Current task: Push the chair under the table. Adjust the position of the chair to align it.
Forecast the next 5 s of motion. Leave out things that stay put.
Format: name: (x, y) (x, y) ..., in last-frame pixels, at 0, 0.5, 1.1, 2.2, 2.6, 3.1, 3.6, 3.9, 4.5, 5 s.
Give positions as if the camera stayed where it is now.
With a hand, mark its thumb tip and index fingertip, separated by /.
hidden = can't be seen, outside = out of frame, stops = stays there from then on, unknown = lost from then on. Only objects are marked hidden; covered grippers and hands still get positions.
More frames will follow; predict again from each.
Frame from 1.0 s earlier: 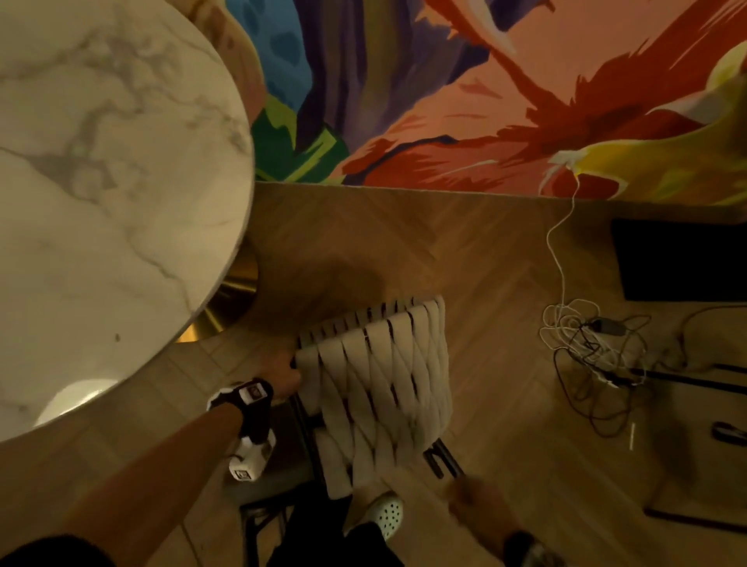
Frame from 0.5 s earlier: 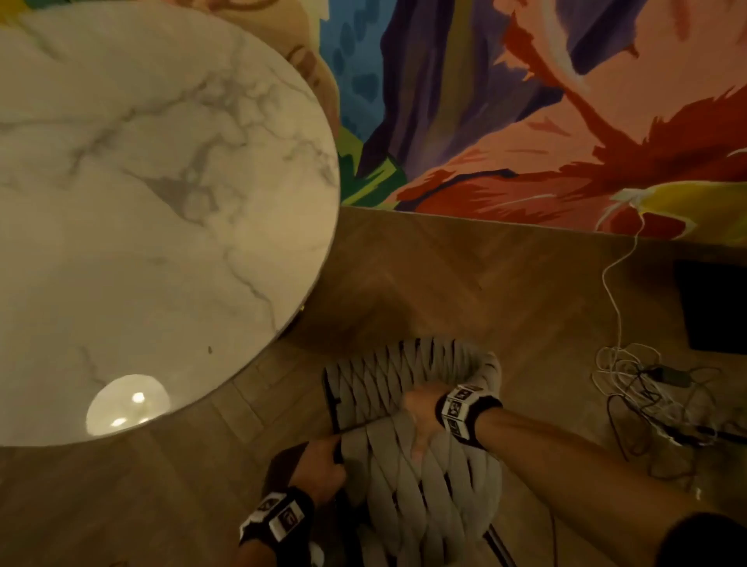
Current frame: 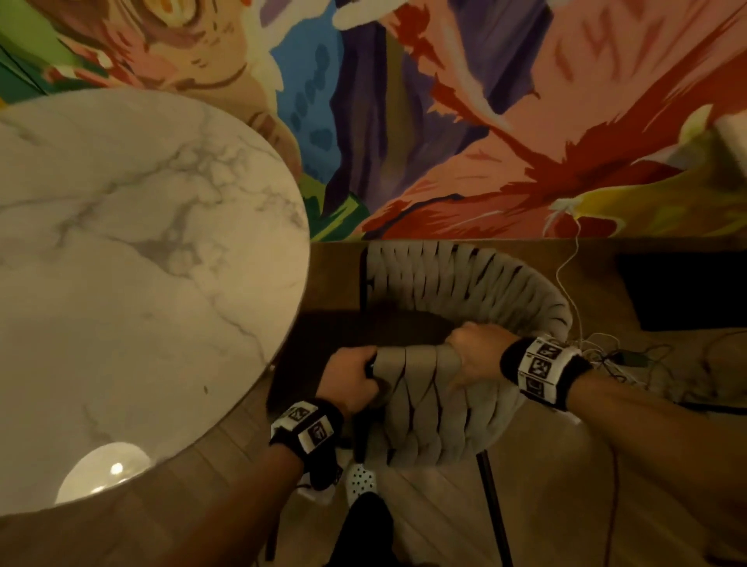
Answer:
chair with woven grey backrest: (414, 351) (423, 338) (414, 371) (395, 298) (395, 299) (390, 297) (390, 297) (390, 297) (385, 288) (383, 285)
left hand: (373, 385)/(388, 369) (370, 464)/(377, 462) (341, 491)/(346, 496) (354, 395)/(350, 396) (353, 404)/(345, 400) (313, 505)/(317, 520) (349, 428)/(355, 424) (327, 454)/(334, 451) (321, 468)/(330, 466) (336, 417)/(343, 414)
right hand: (443, 397)/(450, 364) (443, 473)/(434, 449) (512, 516)/(503, 515) (482, 390)/(481, 379) (485, 402)/(492, 390) (519, 549)/(521, 563) (549, 395)/(543, 399) (539, 284)/(532, 279) (506, 266)/(504, 263) (515, 288)/(514, 272)

